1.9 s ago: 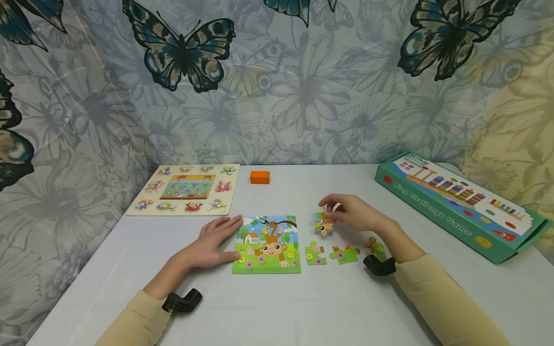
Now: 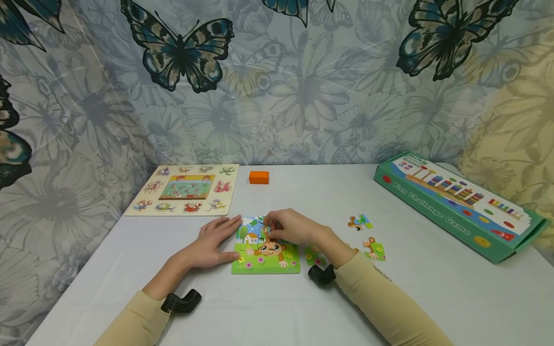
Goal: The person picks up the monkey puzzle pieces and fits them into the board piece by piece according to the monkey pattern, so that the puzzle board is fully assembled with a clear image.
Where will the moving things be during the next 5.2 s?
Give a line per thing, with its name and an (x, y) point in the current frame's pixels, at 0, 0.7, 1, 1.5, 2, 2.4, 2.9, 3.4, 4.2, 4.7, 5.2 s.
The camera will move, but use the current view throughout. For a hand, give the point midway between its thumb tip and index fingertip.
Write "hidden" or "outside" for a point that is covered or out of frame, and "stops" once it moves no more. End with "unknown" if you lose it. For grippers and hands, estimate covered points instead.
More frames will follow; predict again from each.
right hand: (272, 233) (272, 243) (271, 244) (270, 244) (270, 243) (275, 235) (296, 224) (327, 218) (361, 214) (365, 221) (364, 223)

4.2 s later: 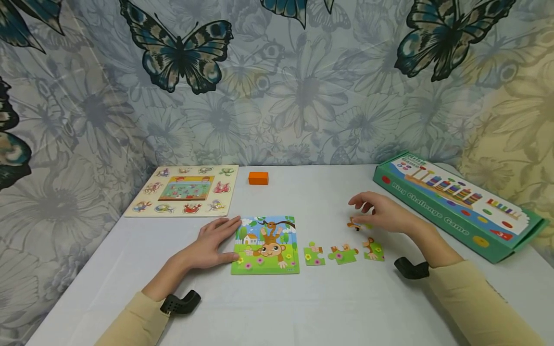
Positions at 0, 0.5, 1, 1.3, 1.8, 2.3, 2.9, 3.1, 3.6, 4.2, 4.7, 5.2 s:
jigsaw piece with monkey's eye and blue sky: (358, 223) (359, 221) (358, 222) (360, 221) (360, 221) (357, 222) (343, 224) (333, 224) (303, 229) (284, 234) (280, 240) (282, 241)
right hand: (360, 214) (364, 222) (363, 223) (363, 223) (367, 220) (365, 216) (351, 217) (340, 218) (310, 223) (289, 231) (286, 236) (286, 245)

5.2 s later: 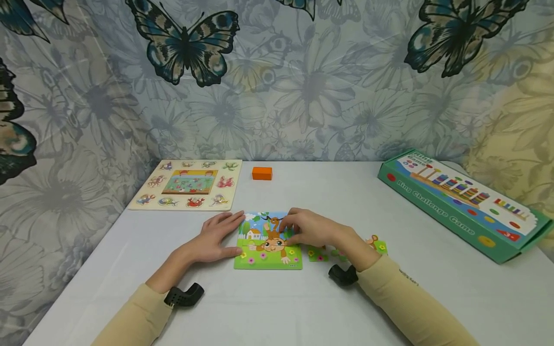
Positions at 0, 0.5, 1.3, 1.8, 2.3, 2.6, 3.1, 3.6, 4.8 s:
green corner jigsaw piece with yellow and pink flowers: (318, 254) (318, 254) (318, 254) (318, 254) (317, 250) (317, 251) (317, 250) (318, 251) (304, 244)
right hand: (290, 241) (290, 241) (303, 235) (323, 242) (322, 248) (324, 250) (325, 249) (324, 243) (312, 234)

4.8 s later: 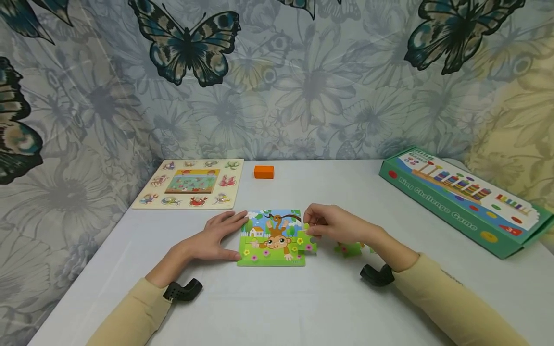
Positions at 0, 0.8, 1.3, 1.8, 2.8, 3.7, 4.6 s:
green corner jigsaw piece with yellow and pink flowers: (306, 241) (268, 243) (253, 246) (252, 248) stops
right hand: (314, 231) (277, 232) (263, 238) (260, 243) (258, 255) (279, 231) (331, 232)

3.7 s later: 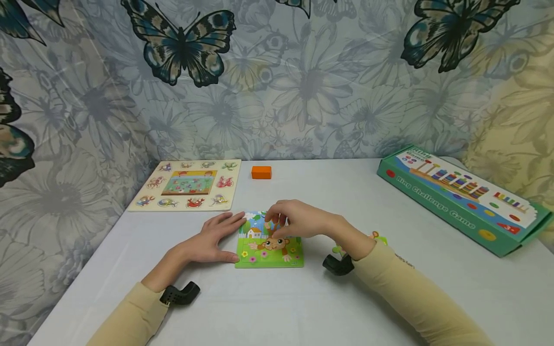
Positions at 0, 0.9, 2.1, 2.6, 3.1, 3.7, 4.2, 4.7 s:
green edge jigsaw piece with pink flower: (340, 250) (340, 250) (349, 248) (351, 248) (348, 249) (329, 249) (300, 241) (276, 241)
right hand: (277, 231) (329, 232) (350, 250) (355, 245) (351, 243) (333, 242) (305, 235) (281, 236)

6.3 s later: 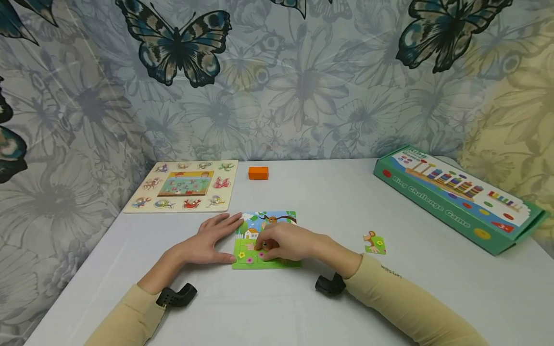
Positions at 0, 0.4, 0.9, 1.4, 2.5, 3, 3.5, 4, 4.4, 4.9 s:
right hand: (267, 257) (268, 259) (273, 244) (286, 226) (341, 220) (361, 226) (376, 232) (380, 241) stops

